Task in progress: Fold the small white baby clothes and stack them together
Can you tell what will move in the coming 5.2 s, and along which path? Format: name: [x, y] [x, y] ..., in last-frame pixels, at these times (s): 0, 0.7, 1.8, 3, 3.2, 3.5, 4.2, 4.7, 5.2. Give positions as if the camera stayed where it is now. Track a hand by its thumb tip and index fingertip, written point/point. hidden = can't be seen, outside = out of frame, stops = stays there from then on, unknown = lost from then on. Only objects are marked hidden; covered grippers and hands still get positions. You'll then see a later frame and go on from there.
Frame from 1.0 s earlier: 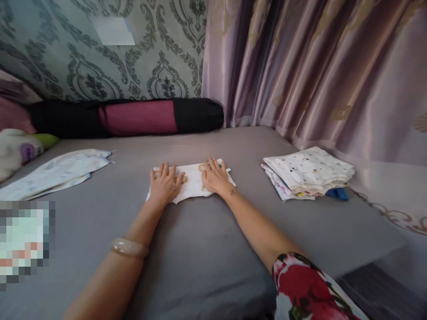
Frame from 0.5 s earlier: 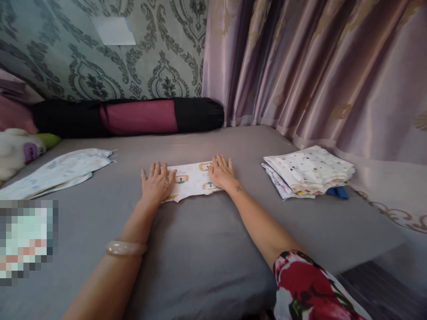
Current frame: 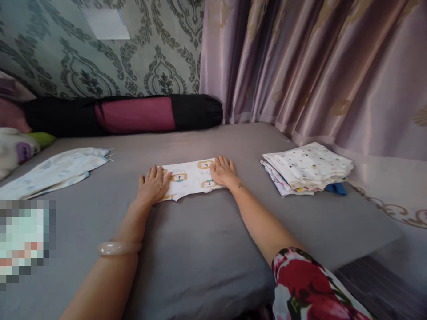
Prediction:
left hand: [169, 174]/[161, 168] [174, 174]/[168, 168] [160, 167]/[162, 159] [139, 173]/[141, 164] [138, 173]/[140, 164] [137, 173]/[139, 163] [163, 173]/[167, 162] [170, 171]/[173, 163] [181, 176]/[181, 170]
right hand: [212, 165]/[216, 158] [206, 166]/[209, 159] [180, 174]/[184, 165] [161, 179]/[166, 169] [150, 179]/[153, 168] [146, 184]/[149, 171] [168, 178]/[170, 169] [182, 173]/[184, 164] [188, 173]/[189, 164]

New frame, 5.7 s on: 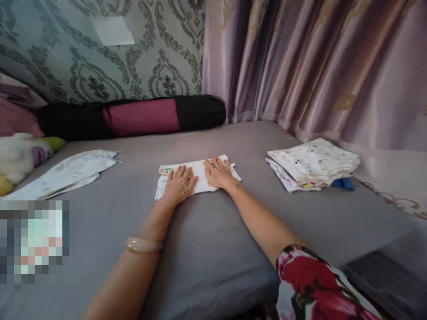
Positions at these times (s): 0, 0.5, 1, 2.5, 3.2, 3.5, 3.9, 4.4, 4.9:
white baby garment with orange prints: [198, 177] [197, 177] [196, 177] [215, 166] [329, 141] [334, 145] [335, 149] [322, 152] [318, 153]
left hand: [195, 178]/[191, 170] [188, 174]/[181, 166] [177, 171]/[169, 166] [187, 159]/[180, 163] [297, 139]/[292, 146] [312, 146]/[309, 153] [311, 153]/[307, 159] [302, 158]/[296, 162] [297, 156]/[292, 157]
right hand: [206, 169]/[206, 162] [212, 164]/[215, 157] [223, 161]/[225, 157] [243, 152]/[247, 154] unknown

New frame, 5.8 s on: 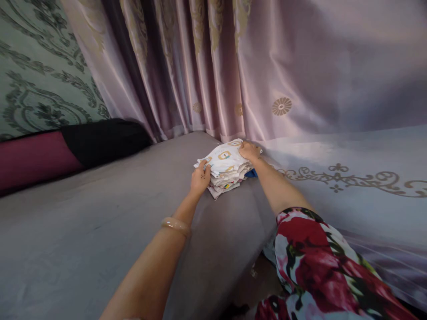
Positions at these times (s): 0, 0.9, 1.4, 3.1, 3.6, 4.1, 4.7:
white baby garment with orange prints: [228, 156] [229, 157] [226, 158] [210, 162] stops
white baby shirt with blue trim: outside outside outside outside outside outside [71, 212]
left hand: [209, 166]/[208, 162] [99, 211]/[100, 208] [90, 215]/[87, 214] outside outside unknown
right hand: [242, 146]/[242, 147] [219, 150]/[221, 145] [213, 157]/[214, 152] [104, 223]/[112, 208] [103, 223]/[111, 208] [103, 223]/[110, 209] [102, 213]/[109, 201]

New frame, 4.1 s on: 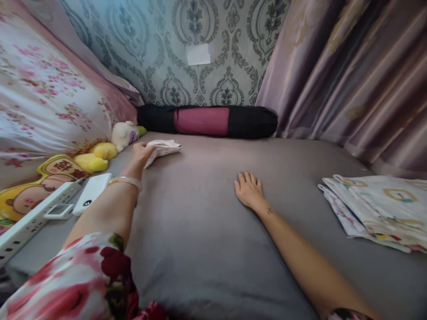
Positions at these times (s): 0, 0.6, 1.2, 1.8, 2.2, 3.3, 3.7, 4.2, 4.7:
white baby shirt with blue trim: [178, 156] [217, 162] [231, 170] [259, 175] [257, 185] [253, 180] [257, 171] [247, 185] [248, 188]
right hand: [236, 182]/[239, 174] [243, 175]/[244, 169] [265, 160]/[258, 156] [309, 162]/[305, 166] [293, 184]/[289, 188] [274, 162]/[271, 165] [294, 152]/[291, 155] [299, 152]/[292, 158] [284, 158]/[281, 163]

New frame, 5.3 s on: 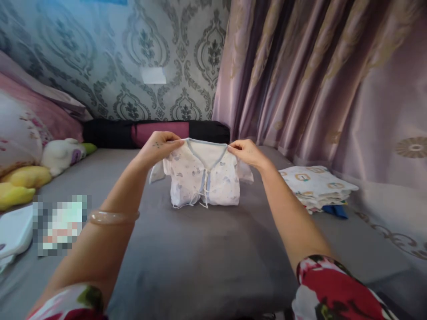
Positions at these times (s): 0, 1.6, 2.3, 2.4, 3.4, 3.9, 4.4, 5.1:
white baby shirt with blue trim: [205, 176] [194, 194] [195, 203] [195, 203] [193, 186] [197, 184] [193, 184] [192, 185]
right hand: [227, 148]/[227, 151] [217, 148]/[219, 151] [207, 170]/[207, 172] [207, 171]/[208, 172] [204, 159]/[203, 161] unknown

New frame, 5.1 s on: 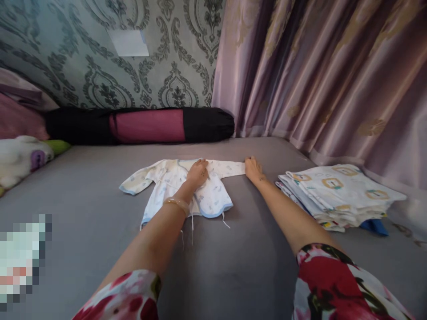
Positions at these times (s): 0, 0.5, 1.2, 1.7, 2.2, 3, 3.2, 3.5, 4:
left hand: [204, 169]/[210, 163] [206, 166]/[208, 163] [174, 163]/[171, 157] [138, 179]/[124, 176] [127, 177]/[129, 178] [122, 171]/[117, 168] [137, 173]/[137, 172] [184, 208]/[180, 205] [177, 202]/[177, 201]
right hand: [250, 163]/[245, 162] [249, 162]/[245, 160] [212, 160]/[211, 159] [192, 166]/[202, 159] [169, 169]/[175, 162] [167, 170]/[177, 161] [177, 163]/[180, 158] [191, 193]/[192, 193] [203, 200]/[198, 200]

